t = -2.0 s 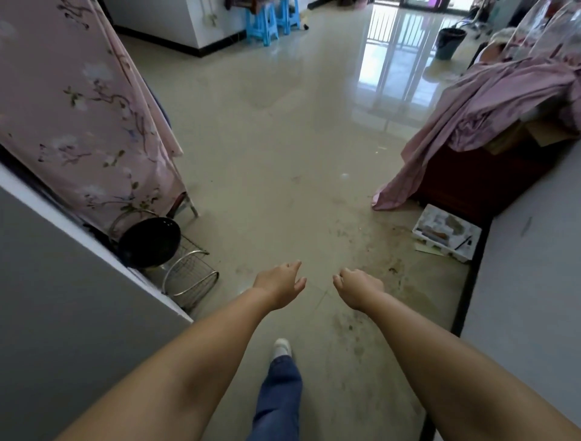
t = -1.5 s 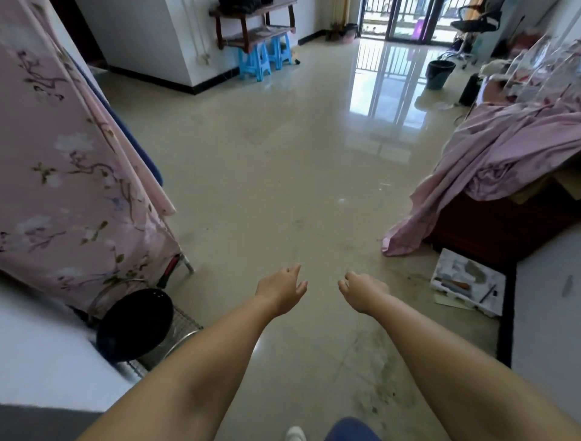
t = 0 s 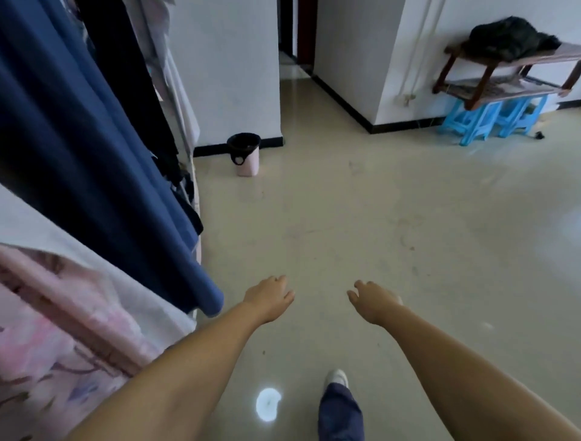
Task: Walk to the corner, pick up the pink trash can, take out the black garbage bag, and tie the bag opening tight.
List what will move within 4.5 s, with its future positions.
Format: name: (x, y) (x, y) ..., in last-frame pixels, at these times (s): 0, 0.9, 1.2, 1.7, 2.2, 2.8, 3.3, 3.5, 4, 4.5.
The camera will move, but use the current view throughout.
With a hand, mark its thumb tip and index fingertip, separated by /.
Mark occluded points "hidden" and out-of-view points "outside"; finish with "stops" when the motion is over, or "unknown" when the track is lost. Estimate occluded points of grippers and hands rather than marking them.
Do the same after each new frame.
left hand: (291, 290)/(283, 280) (264, 145)/(259, 150) (257, 124)/(253, 129) (245, 105)/(241, 110) (235, 111)/(232, 116) (232, 145)/(225, 149) (227, 146)/(232, 149) (232, 152)/(236, 157) (229, 154)/(230, 154) (227, 148)/(230, 150)
right hand: (349, 288)/(357, 285) (292, 144)/(297, 149) (281, 123)/(285, 128) (269, 101)/(273, 105) (256, 110)/(259, 115) (257, 138)/(260, 140) (256, 137)/(257, 141) (258, 137)/(258, 140) (257, 139)/(257, 143) (260, 139)/(260, 139)

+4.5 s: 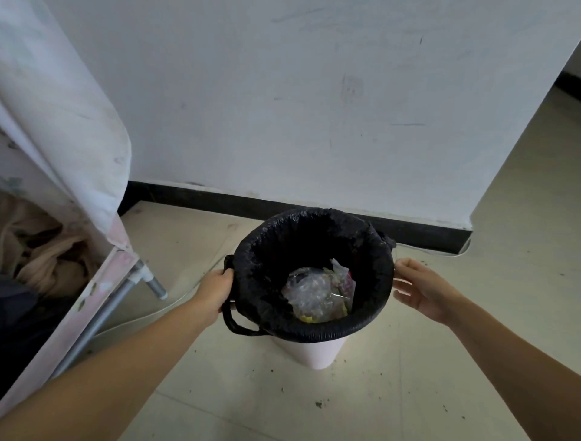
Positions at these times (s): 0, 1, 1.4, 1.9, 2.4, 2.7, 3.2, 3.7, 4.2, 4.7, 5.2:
pink trash can: (313, 298) (313, 298) (313, 298) (313, 298) (313, 298) (313, 298) (313, 298) (313, 298) (323, 291) (283, 260) (273, 247)
black garbage bag: (312, 275) (319, 258) (327, 265) (320, 272) (321, 281) (330, 270) (330, 285) (325, 292) (323, 273) (382, 188) (381, 311)
left hand: (234, 269)/(244, 279) (247, 239)/(235, 246) (258, 230)/(244, 230) (321, 230)/(332, 226) (297, 237)/(301, 232) (299, 235)/(326, 218) (348, 225)/(355, 221) (319, 247)/(329, 244) (268, 266)/(256, 255) (242, 257)/(238, 250) (235, 252)/(225, 249)
right hand: (391, 263)/(392, 269) (377, 232)/(367, 234) (386, 217)/(380, 214) (310, 260)/(305, 257) (349, 273)/(342, 280) (367, 246)/(361, 246) (333, 247)/(321, 243) (312, 288)/(318, 232) (341, 219)/(340, 215) (451, 151)/(457, 148) (384, 253)/(380, 257)

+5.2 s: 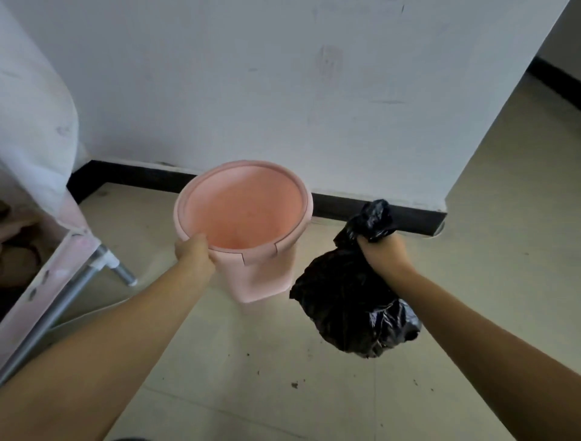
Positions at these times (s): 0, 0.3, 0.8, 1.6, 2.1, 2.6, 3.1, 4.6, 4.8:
black garbage bag: (356, 293) (343, 314) (344, 299) (345, 288) (348, 288) (346, 291) (348, 299) (346, 323) (346, 325)
left hand: (207, 235)/(196, 232) (220, 209)/(187, 180) (330, 264)/(309, 229) (352, 203)/(354, 199) (333, 225)/(340, 229) (322, 204)/(324, 207) (338, 251)/(341, 257) (298, 276)/(305, 279) (337, 255)/(353, 232)
right hand: (360, 234)/(356, 239) (339, 267)/(338, 266) (366, 251)/(367, 257) (332, 241)/(328, 212) (358, 209)/(347, 219) (354, 213)/(341, 237) (356, 252)/(351, 246) (432, 233)/(431, 245) (360, 232)/(348, 254)

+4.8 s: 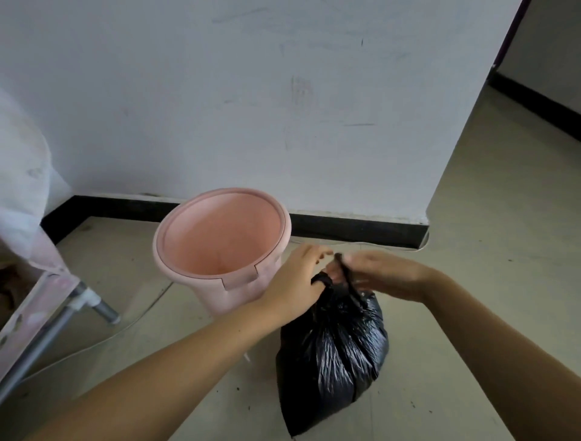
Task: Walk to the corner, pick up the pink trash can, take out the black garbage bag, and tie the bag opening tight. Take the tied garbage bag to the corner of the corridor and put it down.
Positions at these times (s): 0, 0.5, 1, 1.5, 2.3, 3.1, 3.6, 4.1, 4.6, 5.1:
black garbage bag: (330, 350) (332, 350) (339, 330) (366, 4) hidden hidden hidden hidden hidden hidden
left hand: (318, 277)/(331, 252) (330, 283)/(314, 298) (343, 264)/(321, 272) outside unknown
right hand: (336, 253)/(328, 276) (356, 287)/(370, 296) (376, 265)/(386, 276) outside unknown

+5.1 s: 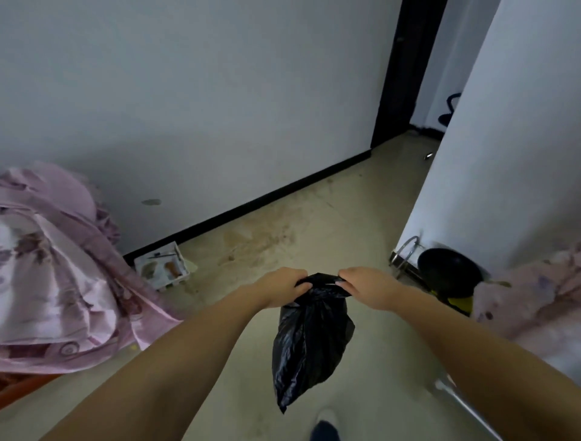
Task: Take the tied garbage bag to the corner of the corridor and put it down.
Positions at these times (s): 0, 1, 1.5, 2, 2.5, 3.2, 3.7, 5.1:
black garbage bag: (311, 336) (330, 159) (357, 129) (370, 113) (380, 104) (384, 120) (366, 144) (383, 95)
left hand: (311, 282)/(301, 289) (333, 139)/(329, 143) (359, 109)/(356, 113) (373, 95)/(370, 99) (381, 90)/(379, 93) (371, 99)/(371, 101) (360, 101)/(356, 105) (373, 85)/(372, 87)
right hand: (335, 280)/(348, 285) (345, 132)/(350, 138) (369, 108)/(373, 114) (382, 95)/(384, 100) (388, 88)/(390, 93) (380, 109)/(380, 113) (371, 134)/(372, 137) (379, 80)/(377, 82)

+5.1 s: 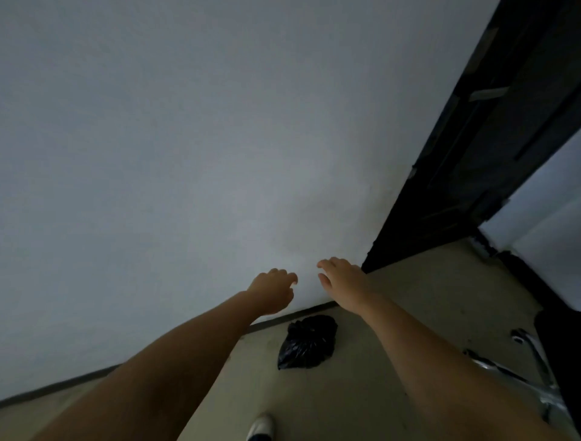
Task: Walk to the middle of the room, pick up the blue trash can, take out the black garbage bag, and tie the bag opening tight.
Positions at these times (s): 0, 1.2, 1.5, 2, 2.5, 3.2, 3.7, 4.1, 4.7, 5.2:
left hand: (291, 285)/(295, 275) outside unknown
right hand: (320, 272)/(319, 263) outside outside unknown

